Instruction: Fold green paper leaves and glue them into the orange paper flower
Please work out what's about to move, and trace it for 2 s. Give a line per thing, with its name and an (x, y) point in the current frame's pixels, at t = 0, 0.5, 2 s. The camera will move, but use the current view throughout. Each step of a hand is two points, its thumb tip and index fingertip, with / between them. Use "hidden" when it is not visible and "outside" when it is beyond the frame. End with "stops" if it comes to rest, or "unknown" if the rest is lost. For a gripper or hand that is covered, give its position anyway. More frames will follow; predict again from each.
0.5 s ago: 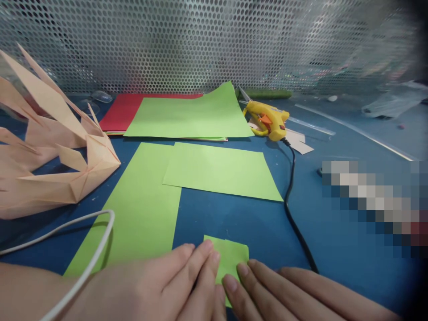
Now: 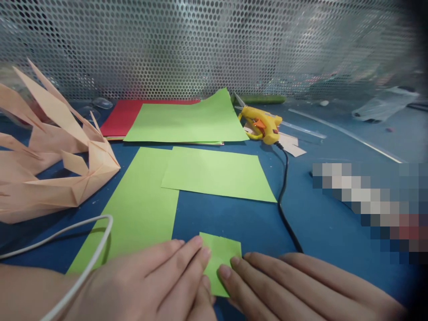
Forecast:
left hand: (196, 293)/(201, 282) (208, 284)/(197, 273) (204, 254)/(207, 245)

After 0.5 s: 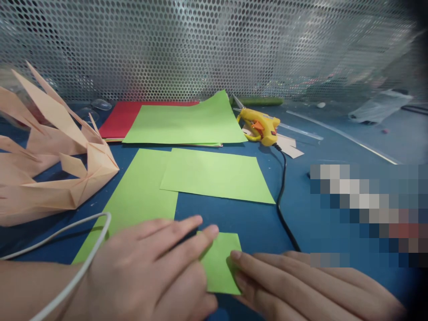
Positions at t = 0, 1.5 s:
left hand: (208, 287)/(197, 276) (203, 257)/(207, 248)

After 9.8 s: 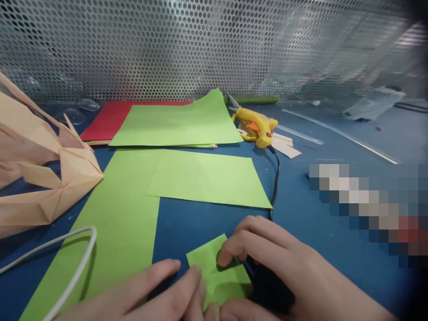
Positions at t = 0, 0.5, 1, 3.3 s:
right hand: (229, 291)/(222, 274) (256, 267)/(236, 279) (235, 262)/(209, 256) (249, 249)/(240, 272)

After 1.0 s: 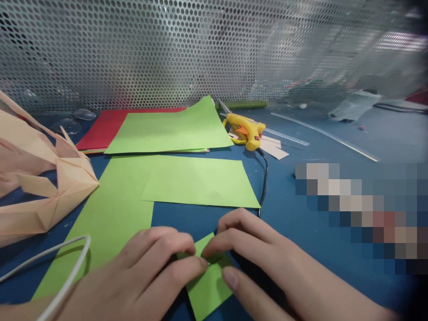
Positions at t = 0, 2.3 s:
small folded green paper: (209, 277) (210, 263)
right hand: (225, 261)/(200, 257) (232, 246)/(229, 269)

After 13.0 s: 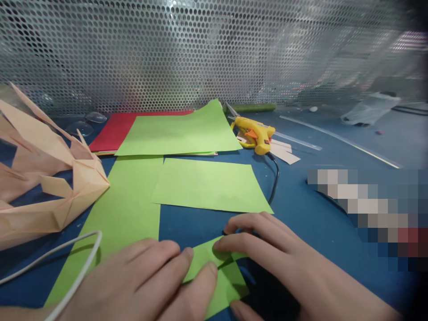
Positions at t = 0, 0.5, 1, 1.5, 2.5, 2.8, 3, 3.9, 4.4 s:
small folded green paper: (219, 275) (216, 285) (219, 290) (220, 279) (210, 288) (210, 292) (208, 301) (213, 279) (219, 278)
right hand: (235, 266)/(218, 257) (231, 274)/(231, 293) (246, 277)/(229, 272) (218, 253)/(217, 279) (221, 257)/(227, 297) (223, 253)/(248, 294) (221, 263)/(272, 300) (221, 283)/(248, 290) unknown

